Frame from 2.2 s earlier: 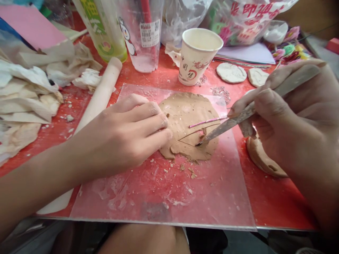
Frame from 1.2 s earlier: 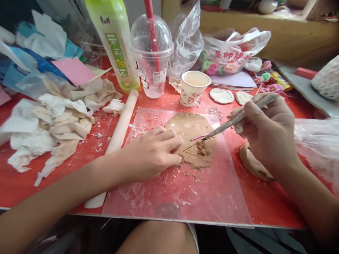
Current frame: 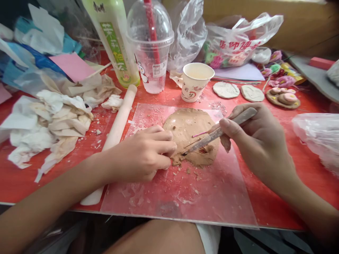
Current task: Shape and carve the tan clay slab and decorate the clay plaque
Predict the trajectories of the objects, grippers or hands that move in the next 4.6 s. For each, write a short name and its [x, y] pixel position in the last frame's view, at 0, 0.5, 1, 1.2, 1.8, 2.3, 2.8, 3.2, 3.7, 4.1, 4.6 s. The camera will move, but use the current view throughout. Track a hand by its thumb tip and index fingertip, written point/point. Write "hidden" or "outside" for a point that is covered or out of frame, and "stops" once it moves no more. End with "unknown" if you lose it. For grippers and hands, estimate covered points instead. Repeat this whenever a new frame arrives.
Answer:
gray clay carving knife: [219, 131] [232, 125] [236, 136] [246, 135] [240, 136] [244, 140] [233, 123] [226, 126] [229, 123] [230, 124] [227, 123]
left hand: [163, 154]/[160, 169] [162, 147]/[180, 156] [164, 146]/[170, 158] [165, 147]/[170, 159] [164, 143]/[163, 151] [167, 145]/[159, 151] [169, 149]/[159, 156] [170, 151]/[162, 156] stops
right hand: [223, 120]/[236, 121] [236, 113]/[244, 114] [214, 140]/[255, 134] [216, 138]/[256, 128] [219, 142]/[248, 136] [227, 143]/[261, 143] [235, 119]/[250, 114] [222, 121]/[237, 117] [221, 122]/[238, 115] [216, 125]/[240, 116] [216, 123]/[235, 117]

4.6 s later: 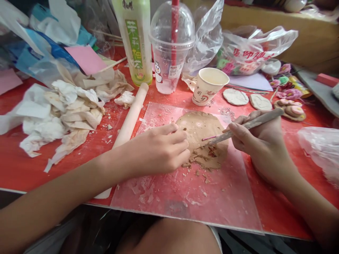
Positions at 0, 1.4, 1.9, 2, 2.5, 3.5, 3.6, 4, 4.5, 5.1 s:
gray clay carving knife: [242, 129] [263, 161] [260, 178] [265, 179] [246, 169] [238, 148] [240, 148] [254, 149] [247, 146] [246, 145]
left hand: [184, 150]/[173, 156] [178, 137]/[173, 140] [178, 137]/[173, 141] [178, 137]/[173, 141] [179, 142]/[183, 136] [179, 142]/[180, 139] stops
right hand: [230, 128]/[250, 124] [259, 145]/[243, 160] [241, 169]/[235, 183] [256, 164]/[244, 180] [233, 164]/[230, 172] [221, 145]/[221, 147] [222, 146]/[224, 149] [235, 138]/[241, 153] [232, 136]/[235, 149] [233, 135]/[235, 148]

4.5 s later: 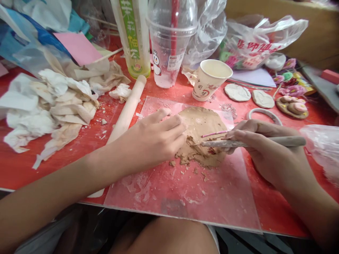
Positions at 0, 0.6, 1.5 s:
gray clay carving knife: [249, 143] [248, 143] [258, 145]
right hand: [234, 133]/[236, 146] [235, 132]/[236, 145] [237, 136]/[247, 153]

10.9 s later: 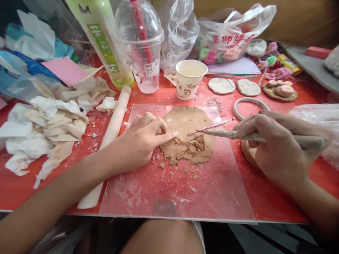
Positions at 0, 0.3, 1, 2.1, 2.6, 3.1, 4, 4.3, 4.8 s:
gray clay carving knife: [254, 137] [254, 137] [254, 136] [249, 140] [254, 143] [256, 148] [252, 146] [254, 148] [251, 149]
left hand: [150, 137]/[176, 135] [153, 137]/[176, 137] [155, 145]/[170, 150] [151, 143]/[171, 151] [153, 137]/[177, 137] [152, 142]/[171, 147] [150, 141]/[167, 150] [150, 139]/[177, 137] [150, 138]/[171, 147]

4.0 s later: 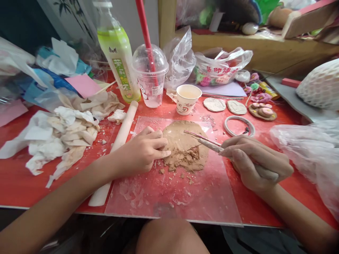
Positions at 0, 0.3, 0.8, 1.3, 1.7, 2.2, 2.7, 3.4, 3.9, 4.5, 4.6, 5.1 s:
gray clay carving knife: [233, 157] [234, 158] [233, 159] [231, 160] [232, 162] [232, 163] [220, 150] [261, 112] [249, 117] [254, 124] [250, 124] [239, 129]
left hand: [153, 149]/[167, 158] [154, 148]/[176, 147] [154, 146]/[171, 155] [153, 150]/[164, 158] [166, 152]/[163, 149] [164, 151]/[170, 142] [162, 146]/[167, 142] [163, 102]/[180, 101] [175, 93]/[188, 95] [156, 152]/[177, 151] [156, 149]/[173, 146] [164, 154]/[177, 147]
right hand: [230, 153]/[224, 157] [229, 154]/[222, 158] [226, 153]/[220, 157] [226, 154]/[221, 161] [228, 162]/[225, 168] [226, 163]/[224, 166] [213, 153]/[210, 146] [253, 112]/[233, 117] [261, 109]/[242, 117] [259, 115]/[244, 125] [256, 117]/[241, 127] [243, 122]/[231, 130]

